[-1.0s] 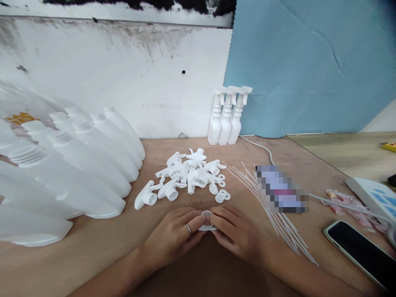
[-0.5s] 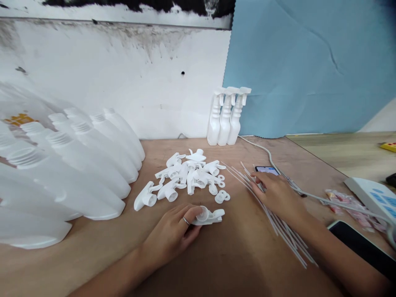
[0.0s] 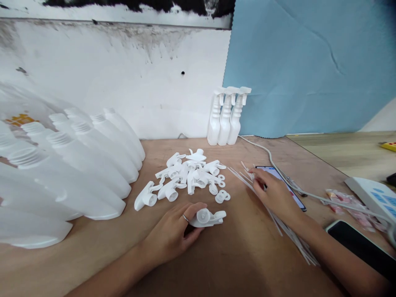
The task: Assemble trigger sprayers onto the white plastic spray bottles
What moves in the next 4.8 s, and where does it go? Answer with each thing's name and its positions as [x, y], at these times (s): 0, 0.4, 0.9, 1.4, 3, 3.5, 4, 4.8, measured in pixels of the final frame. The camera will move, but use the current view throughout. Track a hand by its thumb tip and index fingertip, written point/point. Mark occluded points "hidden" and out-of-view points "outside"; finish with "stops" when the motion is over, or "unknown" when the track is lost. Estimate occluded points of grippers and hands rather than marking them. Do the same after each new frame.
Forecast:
white trigger sprayer: [207, 218] [209, 218] [205, 219] [204, 218] [260, 180] [318, 165] [309, 166] [233, 196]
thin plastic dip tube: [263, 186] [263, 179] [231, 159] [242, 185] [233, 177] [261, 170] [255, 177] hidden
white plastic spray bottle: [28, 227] [28, 227] [28, 227] [28, 227] hidden [178, 210] [175, 208] [183, 222]
left hand: [200, 228]/[206, 208] [207, 228]/[208, 211] [207, 229]/[212, 212] [207, 229]/[211, 216] unknown
right hand: [255, 181]/[248, 174] [245, 180]/[242, 180] [206, 203]/[212, 210] [205, 211]/[214, 220] [262, 178]/[259, 183] [320, 162]/[321, 171] [313, 163]/[313, 170] [222, 204]/[224, 196]

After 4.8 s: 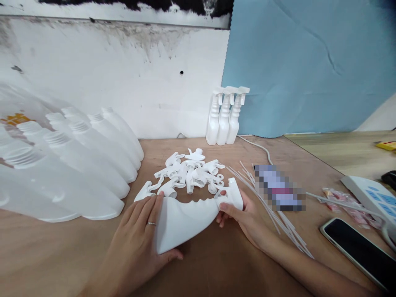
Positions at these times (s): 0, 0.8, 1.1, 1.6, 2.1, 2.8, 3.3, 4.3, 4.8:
white plastic spray bottle: [183, 221] [180, 222] [180, 222] [181, 222] [182, 222] [183, 222] [183, 222] [187, 222] [187, 233]
left hand: [177, 246]/[164, 194] [175, 237]/[166, 197] [174, 237]/[165, 198] [176, 237]/[166, 198] [178, 238]/[168, 198] [176, 236]/[167, 198] [176, 239]/[168, 199] [184, 245]/[177, 196] [178, 243]/[175, 201]
right hand: [221, 204]/[223, 195] [226, 207]/[222, 195] [225, 203]/[224, 193] [224, 199]/[222, 191] [224, 199]/[225, 189] [221, 200]/[222, 189] [219, 199]/[225, 207] [225, 214]/[222, 212] [231, 212]/[240, 226]

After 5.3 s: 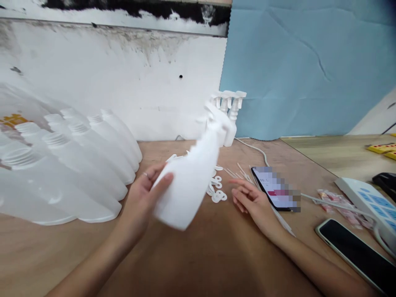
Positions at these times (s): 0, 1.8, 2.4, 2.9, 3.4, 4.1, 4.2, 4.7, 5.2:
white trigger sprayer: [222, 122] [204, 99] stops
white plastic spray bottle: [189, 181] [201, 129] stops
white trigger sprayer: [165, 191] [165, 191] [165, 191] [165, 191] [183, 210] [201, 230] [201, 227] [200, 222] [203, 220]
small white ring gasket: hidden hidden hidden hidden [211, 213] [205, 230] [204, 227] [199, 222] hidden
right hand: [231, 191]/[227, 184] [224, 202]/[217, 202] [224, 201]/[220, 199] [223, 200]/[220, 199] [215, 212]/[211, 213] [217, 240]/[203, 237] [217, 237]/[202, 233] [210, 230]/[198, 223] [212, 227]/[200, 220]

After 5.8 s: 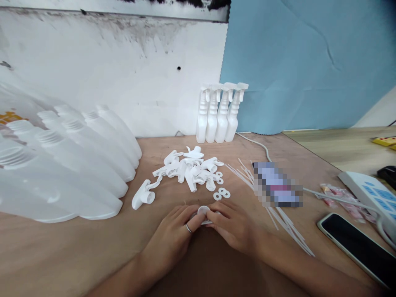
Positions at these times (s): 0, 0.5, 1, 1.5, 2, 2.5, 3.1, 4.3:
thin plastic dip tube: hidden hidden hidden [255, 182] [258, 166] [216, 249] [272, 197] [286, 230]
left hand: [195, 224]/[210, 212] [196, 225]/[211, 216] [194, 219]/[200, 201] [195, 224]/[203, 204] [199, 225]/[203, 204] [198, 224]/[204, 205] [198, 223]/[205, 205] [196, 223]/[205, 216]
right hand: [211, 221]/[203, 217] [214, 226]/[200, 214] [249, 176]/[248, 164] [252, 180]/[251, 182] [257, 168]/[254, 166] [220, 221]/[215, 222] [202, 212]/[200, 216] [208, 213]/[207, 219]

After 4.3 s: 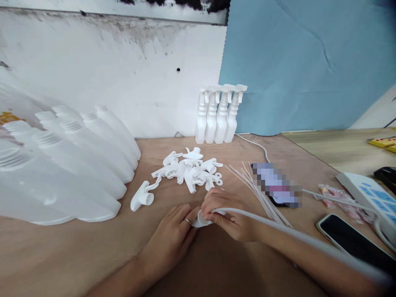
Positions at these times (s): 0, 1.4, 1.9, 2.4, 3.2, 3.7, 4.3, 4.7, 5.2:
white trigger sprayer: [202, 219] [234, 196] [239, 187] [253, 184] [270, 182] [273, 180] [261, 187] [218, 222] [220, 208]
thin plastic dip tube: [285, 231] [186, 149] [201, 150] [226, 172] [218, 184] [220, 180] [215, 191] hidden hidden
white plastic spray bottle: [66, 187] [66, 187] [66, 187] [106, 209] [111, 229] [113, 229] [114, 229] [138, 232] [148, 224]
right hand: [207, 215]/[206, 221] [237, 203]/[245, 198] [247, 188]/[252, 186] [260, 176]/[254, 174] [272, 173]/[266, 170] [275, 172]/[270, 169] [263, 176]/[257, 176] [216, 220]/[211, 211] [209, 216]/[214, 202]

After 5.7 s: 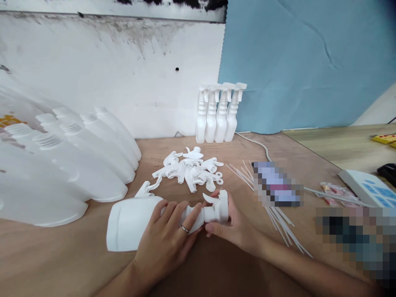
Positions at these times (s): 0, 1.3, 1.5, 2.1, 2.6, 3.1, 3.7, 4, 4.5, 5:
white trigger sprayer: [218, 208] [220, 211] [218, 215] [219, 218] [219, 218] [261, 181] [182, 64] [193, 94] stops
white plastic spray bottle: [148, 224] [149, 227] [146, 228] [144, 234] [145, 231] [207, 216] [186, 109] [193, 123] [192, 123] [192, 128]
left hand: [197, 226]/[202, 205] [196, 228]/[202, 205] [191, 225]/[201, 197] [194, 225]/[202, 194] [193, 227]/[198, 206] [201, 221]/[203, 192] [189, 125]/[177, 111] [197, 127]/[190, 121] [198, 127]/[190, 123] [209, 174]/[209, 159]
right hand: [207, 221]/[212, 201] [207, 212]/[211, 219] [205, 216]/[210, 221] [206, 212]/[210, 223] [205, 212]/[209, 225] [253, 187]/[242, 189] [222, 206]/[212, 194] [222, 206]/[211, 194] [224, 199]/[215, 195] [225, 198]/[218, 195]

